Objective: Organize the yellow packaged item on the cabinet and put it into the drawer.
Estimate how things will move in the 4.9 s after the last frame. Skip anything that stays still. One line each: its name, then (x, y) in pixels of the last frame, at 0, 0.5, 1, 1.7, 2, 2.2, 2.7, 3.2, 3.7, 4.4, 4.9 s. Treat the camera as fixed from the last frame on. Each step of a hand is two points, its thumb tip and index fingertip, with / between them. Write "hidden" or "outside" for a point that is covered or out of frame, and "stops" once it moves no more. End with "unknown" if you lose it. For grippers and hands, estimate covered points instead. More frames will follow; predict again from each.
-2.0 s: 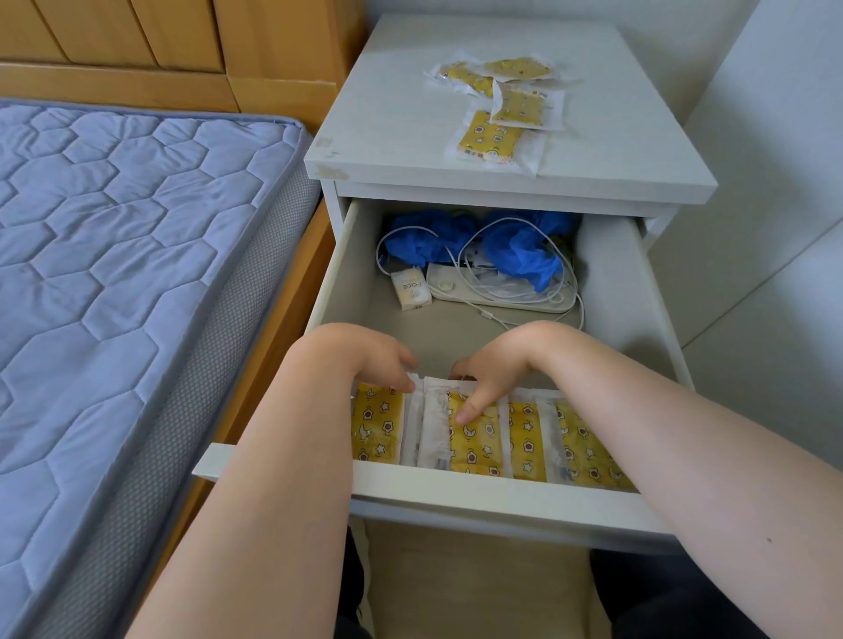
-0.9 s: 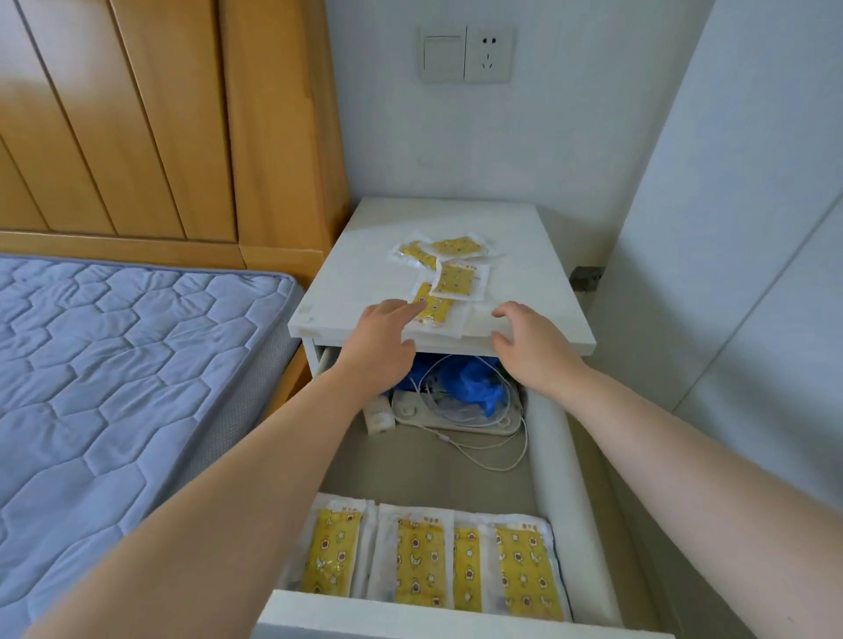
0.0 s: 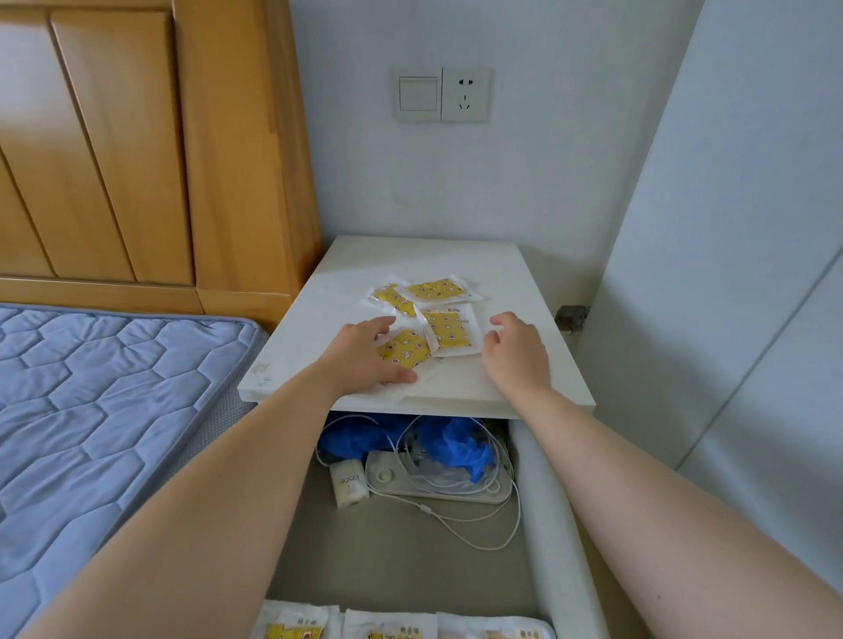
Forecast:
yellow packet in clear wrapper: (403, 349) (397, 347) (380, 338) (361, 317) (379, 326) (424, 307) (425, 351) (406, 342) (354, 325) (357, 329) (343, 321)
yellow packet in clear wrapper: (449, 329) (448, 326) (446, 328) (411, 352) (411, 352) (411, 352) hidden hidden hidden hidden hidden
yellow packet in clear wrapper: (435, 290) (435, 290) (435, 290) (435, 290) (435, 290) (435, 290) (435, 290) (435, 290) (424, 292) (445, 319) (458, 290)
left hand: (416, 374)/(391, 316) (405, 359)/(376, 323) (375, 340)/(358, 305) (349, 317)/(344, 314) (366, 327)/(357, 318) (355, 315)/(349, 305) (400, 358)/(381, 319) (386, 333)/(379, 318) (337, 314)/(329, 318) (340, 318)/(328, 318) (323, 315)/(311, 312)
right hand: (494, 329)/(495, 313) (436, 312)/(477, 315) (446, 336)/(440, 339) (454, 335)/(450, 318) (376, 314)/(394, 306) (425, 301)/(435, 295) (420, 341)/(434, 328) (407, 344)/(422, 325) (411, 303)/(417, 274) (446, 337)/(444, 291) (431, 289)/(449, 290)

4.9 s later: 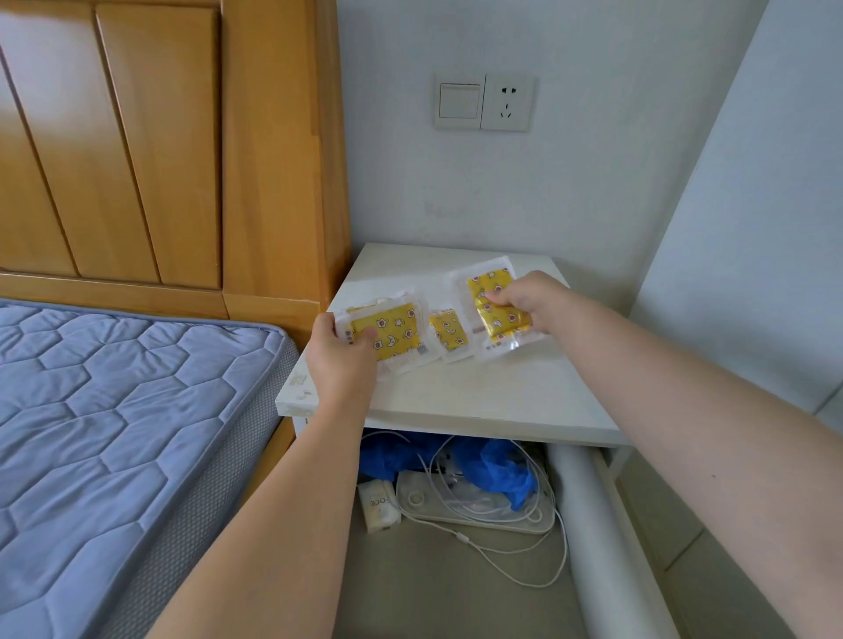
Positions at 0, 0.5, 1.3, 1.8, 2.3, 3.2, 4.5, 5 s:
yellow packet in clear wrapper: (385, 332) (391, 338) (434, 566) (400, 571) (402, 561) (416, 575) outside outside
yellow packet in clear wrapper: (498, 303) (471, 339) (610, 527) (550, 626) outside outside outside outside
left hand: (366, 326)/(354, 321) (374, 331)/(361, 331) (406, 563)/(387, 554) (382, 551)/(366, 558) (388, 546)/(372, 547) (400, 549)/(391, 554) (500, 610)/(493, 583) (495, 594)/(491, 588)
right hand: (475, 301)/(493, 302) (448, 337)/(476, 332) (593, 492)/(601, 486) (533, 602)/(529, 584) outside/(499, 630) outside (531, 559)/(535, 538) (537, 575)/(537, 556)

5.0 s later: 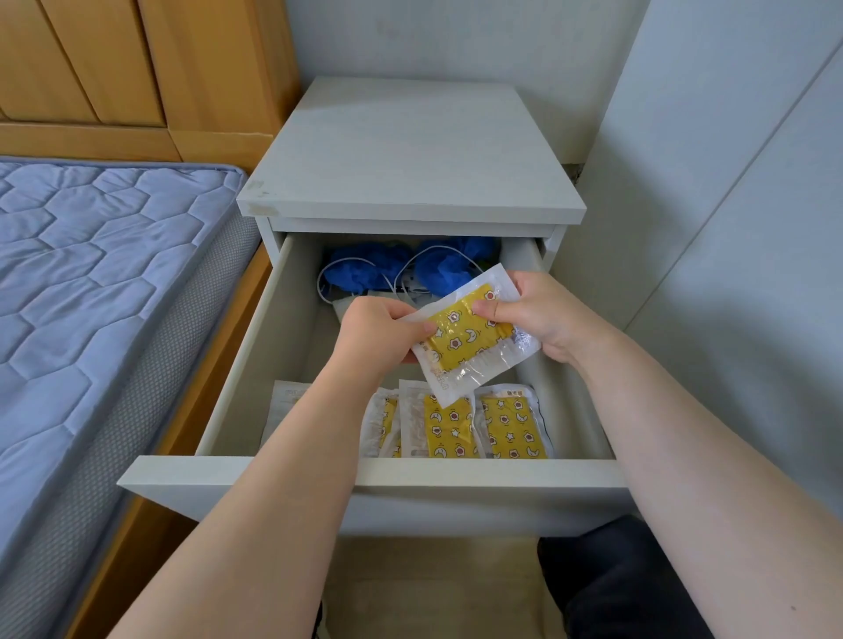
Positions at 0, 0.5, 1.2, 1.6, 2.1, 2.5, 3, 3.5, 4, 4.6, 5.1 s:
yellow packet in clear wrapper: (466, 331) (501, 416) (498, 432) (497, 428) (497, 428) (498, 425) (539, 481) (539, 481) hidden hidden hidden
white nightstand drawer: (398, 385) (398, 385) (398, 385) (398, 385) (398, 385) (398, 385) (398, 385) (404, 372) (405, 315) (406, 288) (399, 285)
left hand: (434, 322)/(432, 321) (419, 394)/(423, 362) (426, 411)/(431, 372) (447, 433)/(441, 390) (453, 428)/(442, 406) (449, 402)/(447, 381) (494, 440)/(478, 436) (467, 436)/(455, 423) (451, 311)/(447, 304) (458, 255)/(451, 169) (441, 258)/(429, 194)
right hand: (467, 308)/(468, 298) (486, 398)/(489, 383) (460, 412)/(484, 407) (485, 383)/(485, 398) (474, 388)/(479, 402) (489, 384)/(487, 391) (523, 448)/(547, 466) (525, 445)/(535, 431) (509, 318)/(513, 325) (479, 264)/(495, 176) (487, 272)/(498, 199)

